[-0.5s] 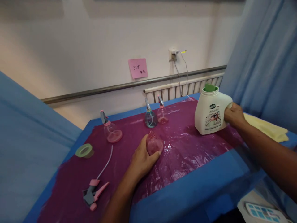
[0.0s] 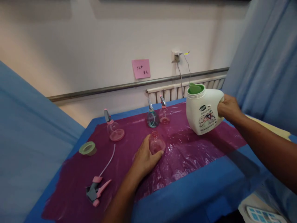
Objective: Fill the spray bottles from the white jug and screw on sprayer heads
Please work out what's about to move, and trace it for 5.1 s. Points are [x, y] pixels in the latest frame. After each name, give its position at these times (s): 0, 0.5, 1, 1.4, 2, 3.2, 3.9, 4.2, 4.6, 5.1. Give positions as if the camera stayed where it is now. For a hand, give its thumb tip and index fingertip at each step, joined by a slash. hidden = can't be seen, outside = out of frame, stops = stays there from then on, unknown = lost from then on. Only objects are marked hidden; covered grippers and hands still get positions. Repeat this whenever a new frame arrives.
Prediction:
clear pink bottle: [157, 144] [157, 143] [157, 143] [155, 143] [140, 136] [137, 135] [137, 137] [138, 136] [137, 137] [137, 139]
white jug with green spout: [203, 111] [193, 117] [189, 118] [186, 119] [185, 121] [181, 123] [180, 124] stops
left hand: [161, 151]/[150, 135] [162, 152]/[151, 135] [161, 150]/[153, 135] [159, 148]/[152, 133] [145, 144]/[134, 127] [137, 144]/[134, 125] [136, 146]/[134, 128] [137, 145]/[138, 127] [136, 146]/[137, 127] [136, 148]/[138, 129]
right hand: [212, 103]/[210, 102] [200, 108]/[198, 106] [194, 105]/[194, 105] [190, 106]/[191, 106] [188, 108]/[189, 107] [184, 109]/[183, 109] [182, 111]/[181, 110] [182, 111]/[181, 110] [181, 112]/[180, 112] [180, 113]/[178, 112]

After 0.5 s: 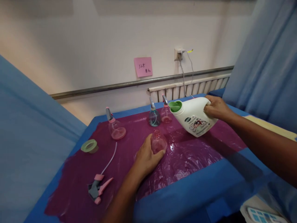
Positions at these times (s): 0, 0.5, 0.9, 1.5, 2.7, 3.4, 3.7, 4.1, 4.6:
clear pink bottle: [159, 142] [159, 142] [157, 142] [142, 135] [139, 134] [139, 135] [140, 135] [139, 136] [138, 137]
white jug with green spout: [195, 116] [191, 117] [188, 118] [187, 120] [184, 122] [183, 123] stops
left hand: [163, 151]/[153, 134] [163, 149]/[155, 134] [161, 147]/[154, 132] [146, 143]/[135, 125] [138, 143]/[135, 124] [138, 145]/[136, 126] [139, 144]/[139, 126] [138, 145]/[139, 126] [138, 146]/[139, 127]
right hand: [202, 107]/[201, 106] [197, 104]/[196, 104] [193, 105]/[193, 106] [191, 107]/[192, 106] [187, 108]/[185, 108] [184, 110]/[183, 109] [185, 110]/[183, 109] [183, 111]/[182, 111] [182, 112]/[180, 111]

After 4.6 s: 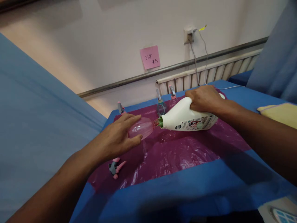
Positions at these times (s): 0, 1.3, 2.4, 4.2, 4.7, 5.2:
clear pink bottle: [142, 128] [142, 131] [143, 134] [146, 131] [150, 130] [151, 130]
left hand: [141, 136]/[144, 119] [141, 138]/[144, 121] [141, 140]/[145, 125] [142, 139]/[147, 127] [146, 135]/[149, 129] [145, 135]/[148, 131]
right hand: [189, 102]/[187, 102] [186, 104]/[184, 102] [184, 106]/[182, 103] stops

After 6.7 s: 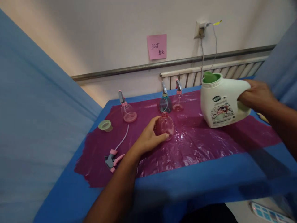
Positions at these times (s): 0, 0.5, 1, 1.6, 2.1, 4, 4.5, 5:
clear pink bottle: [165, 126] [164, 128] [162, 126] [159, 123] [164, 120] hidden [165, 128] [165, 127]
pink and grey sprayer head: [112, 160] [112, 160] [112, 160] [112, 160] [112, 160] [101, 159] [176, 88] [166, 113]
white jug with green spout: [224, 102] [238, 103] [235, 102] stops
left hand: [168, 135]/[161, 116] [169, 139]/[157, 115] [164, 126]/[160, 117] [158, 126]/[158, 115] [163, 129]/[157, 114] unknown
right hand: [236, 94]/[233, 94] [251, 107]/[250, 103] unknown

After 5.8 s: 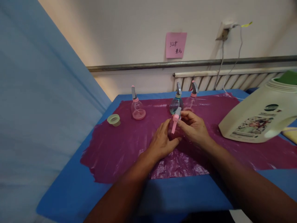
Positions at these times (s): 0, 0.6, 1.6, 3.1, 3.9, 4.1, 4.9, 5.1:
left hand: [179, 138]/[175, 121] [179, 136]/[176, 117] [179, 136]/[175, 116] [179, 136]/[176, 116] [179, 136]/[173, 114] stops
right hand: [174, 121]/[174, 115] [173, 121]/[178, 114] [176, 120]/[177, 108] [177, 119]/[178, 105] [178, 119]/[179, 105] [174, 120]/[179, 106] [173, 122]/[177, 109] [174, 122]/[178, 106]

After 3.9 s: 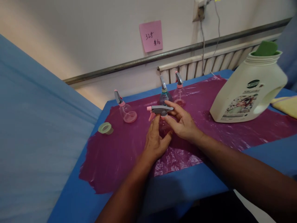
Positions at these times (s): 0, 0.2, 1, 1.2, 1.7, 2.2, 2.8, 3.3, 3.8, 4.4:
clear pink bottle: [165, 126] [165, 127] [164, 129] [164, 129] [166, 130] [165, 130] [150, 123] [150, 109] [148, 112] hidden
pink and grey sprayer head: [161, 110] [161, 110] [160, 112] [160, 112] [161, 114] [159, 116] [147, 103] [144, 91] [143, 92] [141, 93]
pink spray bottle with grey sprayer: [127, 112] [127, 112] [127, 112] [127, 112] [127, 112] [127, 112] [127, 112] [127, 112] [127, 112] [131, 117]
left hand: [171, 132]/[160, 112] [171, 133]/[160, 112] [171, 132]/[161, 112] [171, 132]/[162, 113] [171, 133]/[165, 115] [173, 134]/[165, 114] [166, 128]/[150, 113] [160, 128]/[157, 117] [163, 131]/[163, 128] [164, 131]/[165, 134]
right hand: [164, 117]/[164, 101] [161, 119]/[164, 103] [161, 120]/[164, 106] [161, 121]/[164, 103] [160, 121]/[164, 104] [163, 121]/[165, 95] [152, 110]/[154, 104] [147, 95]/[150, 93] [127, 102]/[129, 90] [125, 113]/[125, 102]

